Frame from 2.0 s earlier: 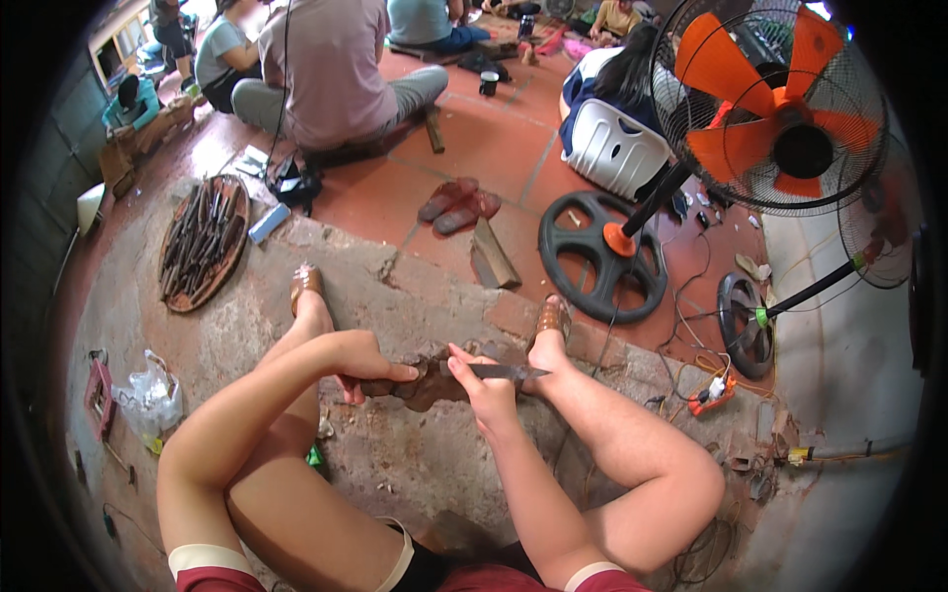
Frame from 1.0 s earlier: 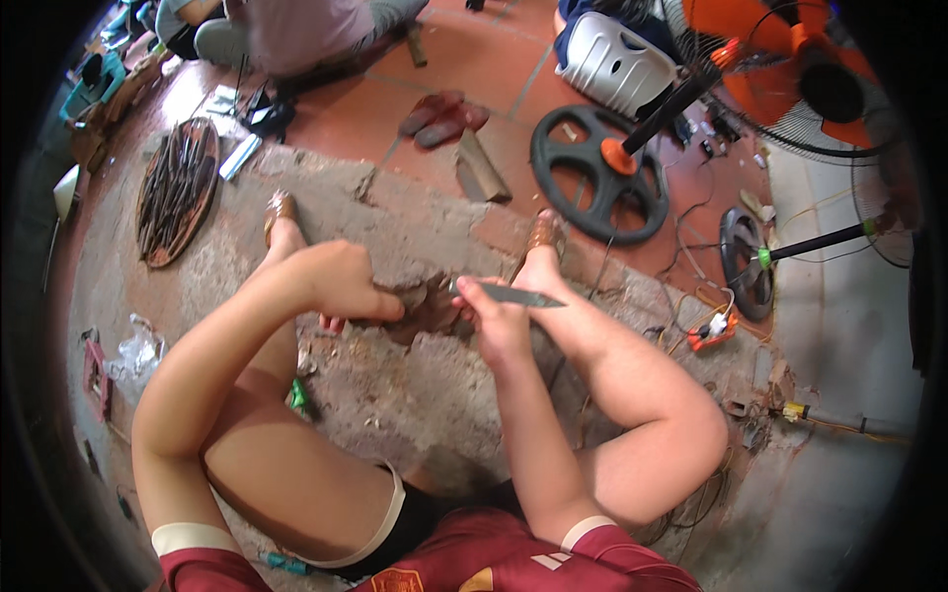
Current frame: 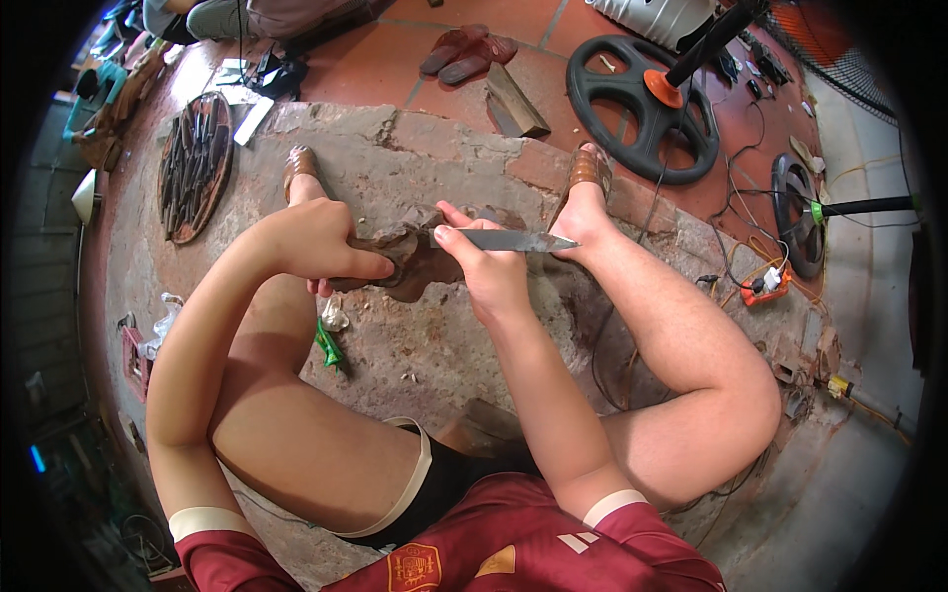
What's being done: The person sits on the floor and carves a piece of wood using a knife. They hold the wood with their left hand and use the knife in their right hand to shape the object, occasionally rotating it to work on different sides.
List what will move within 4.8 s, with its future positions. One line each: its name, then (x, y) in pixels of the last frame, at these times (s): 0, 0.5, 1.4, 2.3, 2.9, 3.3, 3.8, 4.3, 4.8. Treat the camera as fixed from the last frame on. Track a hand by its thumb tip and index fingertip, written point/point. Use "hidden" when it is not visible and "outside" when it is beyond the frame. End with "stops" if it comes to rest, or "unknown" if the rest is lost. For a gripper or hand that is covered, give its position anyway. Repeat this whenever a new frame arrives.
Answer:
flat steel carving knife: (510, 240) (512, 246) (505, 245) (509, 238) (511, 230) (493, 217) (506, 220) (506, 222) (511, 232)
left hand: (386, 267)/(326, 280) (387, 269)/(324, 286) (382, 255)/(330, 266) (386, 252)/(332, 273) (383, 252)/(332, 270) (369, 244)/(332, 258) (373, 244)/(336, 256) stops

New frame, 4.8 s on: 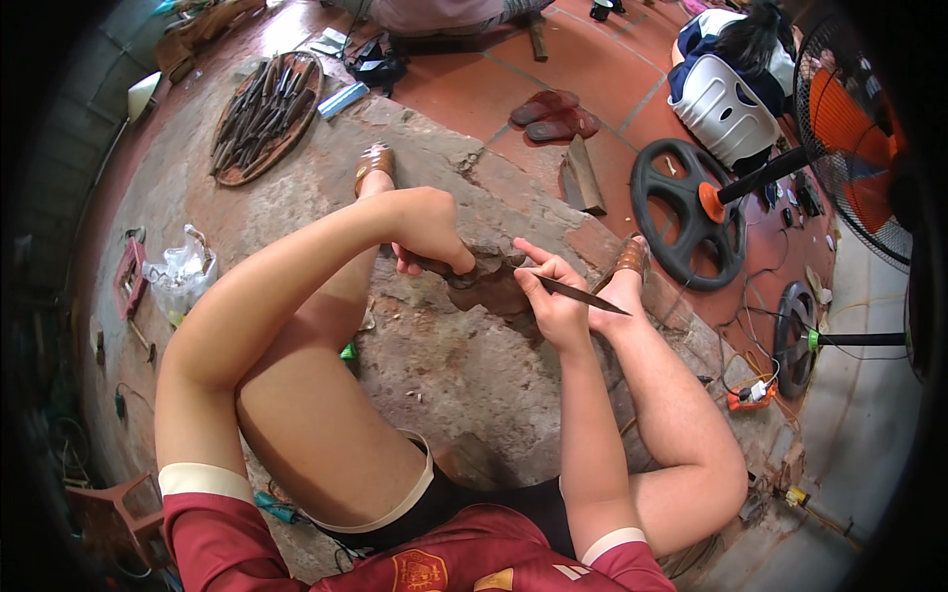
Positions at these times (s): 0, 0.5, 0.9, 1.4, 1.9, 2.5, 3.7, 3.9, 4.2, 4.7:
dark carved wooden figure: (486, 280) (486, 283) (491, 278) (469, 270) (503, 291) (544, 311) stops
flat steel carving knife: (575, 295) (575, 297) (546, 281) (516, 267) (580, 304) (573, 308) (588, 315) (576, 303) (586, 311) (588, 309)
left hand: (460, 265)/(418, 259) (453, 267)/(416, 259) (461, 259)/(439, 257) (432, 240)/(407, 242) (474, 279)/(427, 273) (503, 527)/(505, 475) (591, 504)/(591, 473) (580, 577)/(574, 555) outside (533, 516)/(582, 531)
right hand: (520, 273)/(528, 283) (522, 273)/(530, 285) (503, 262)/(508, 261) (492, 252)/(501, 261) (536, 271)/(540, 289) (534, 278)/(539, 296) (553, 285)/(557, 301) (540, 277)/(545, 293) (550, 284)/(555, 300) (548, 281)/(552, 296)

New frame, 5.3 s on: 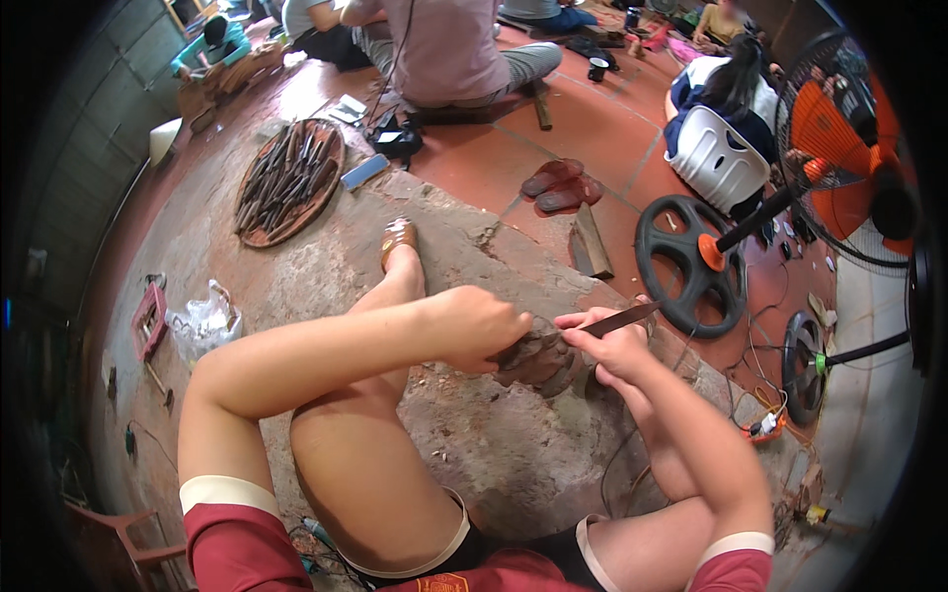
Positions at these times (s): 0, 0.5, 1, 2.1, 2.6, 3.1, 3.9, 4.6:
dark carved wooden figure: (536, 360) (538, 350) (551, 361) (540, 343) (547, 339) stops
flat steel carving knife: (615, 321) (625, 261) (621, 292) (610, 306) (610, 299) stops
left hand: (484, 367)/(501, 328) (514, 352)/(518, 321) (515, 358)/(520, 328) (513, 332)/(508, 298) (523, 330)/(505, 296) (529, 334)/(506, 300) stops
right hand: (567, 334)/(578, 337) (580, 276)/(587, 281) (576, 312)/(578, 315) (561, 329)/(565, 322) (563, 309)/(560, 306) (563, 308)/(563, 312) (569, 305)/(565, 303) (566, 311)/(557, 302)

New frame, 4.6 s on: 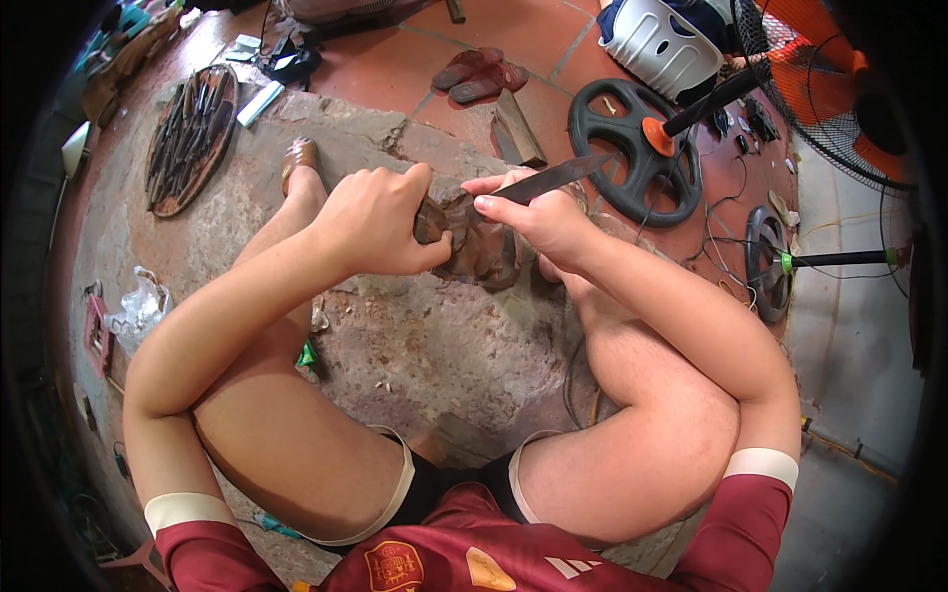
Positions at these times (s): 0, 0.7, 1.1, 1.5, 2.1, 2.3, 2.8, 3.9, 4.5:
flat steel carving knife: (545, 181) (542, 184) (528, 180) (535, 199) (541, 196) (539, 195) (540, 181) (530, 192) (528, 196)
right hand: (481, 202)/(471, 193) (481, 212)/(488, 207) (484, 208)/(498, 206) (491, 227)/(510, 219) (494, 227)/(509, 217) (495, 223)/(511, 212) (490, 211)/(499, 204) (478, 217)/(483, 215) (477, 219)/(480, 214)

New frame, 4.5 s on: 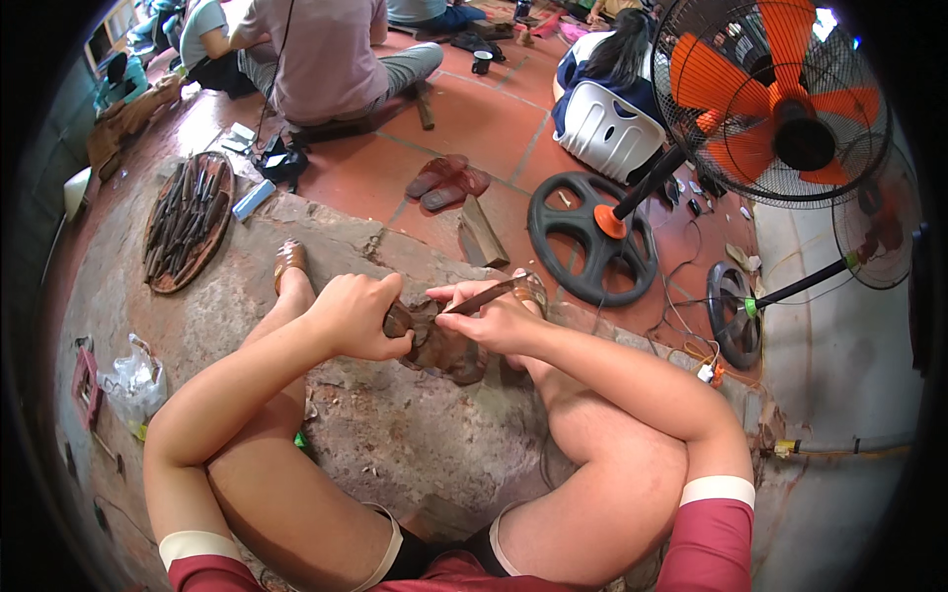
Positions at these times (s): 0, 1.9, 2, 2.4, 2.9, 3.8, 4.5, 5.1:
dark carved wooden figure: (438, 339) (446, 383) (448, 384) (449, 389) (444, 389) (436, 381) (446, 379) (430, 379)
flat steel carving knife: (483, 297) (480, 300) (481, 300) (479, 318) (481, 329) (488, 312) (479, 314) (478, 310)
left hand: (405, 335)/(380, 303) (394, 412)/(407, 382) (394, 417)/(409, 386) (391, 414)/(402, 386) (390, 415)/(405, 384) (399, 398)/(411, 365) (404, 390)/(407, 361) (389, 358)/(388, 342)
right hand: (442, 321)/(444, 316) (446, 342)/(455, 343) (447, 343)/(457, 344) (455, 365)/(465, 358) (463, 370)/(453, 357) (461, 346)/(474, 344) (457, 354)/(470, 346) (448, 351)/(448, 344)

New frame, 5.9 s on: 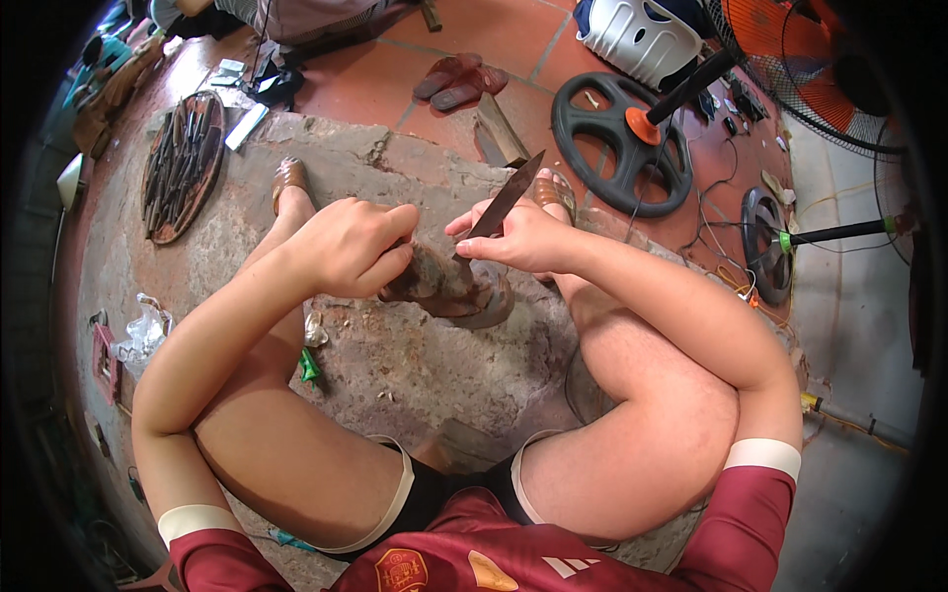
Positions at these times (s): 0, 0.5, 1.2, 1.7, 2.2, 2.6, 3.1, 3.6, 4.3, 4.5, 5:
dark carved wooden figure: (447, 280) (448, 273) (450, 266) (444, 254) (441, 255) (451, 258) (452, 258) (443, 252) (438, 256) (437, 250) (431, 242)
flat steel carving knife: (504, 201) (507, 191) (522, 172) (513, 179) (505, 187) (510, 184) (509, 185) (507, 180) (484, 215) (505, 190) (518, 178)
left hand: (402, 254)/(394, 237) (405, 230)/(388, 222) (405, 218)/(392, 221) (386, 203)/(377, 232) (382, 207)/(370, 236) (408, 245)/(376, 236) (400, 253)/(372, 242) (394, 242)/(369, 233) (386, 240)/(367, 223) (385, 234)/(364, 224) (370, 217)/(354, 216)
right hand: (462, 246)/(460, 236) (458, 237)/(457, 224) (468, 194)/(481, 197) (457, 207)/(465, 215) (452, 212)/(447, 205) (452, 208)/(451, 205) (451, 205)/(452, 212) (451, 210)/(455, 201) (440, 237)/(458, 224) (453, 205)/(456, 195) (474, 211)/(484, 214)

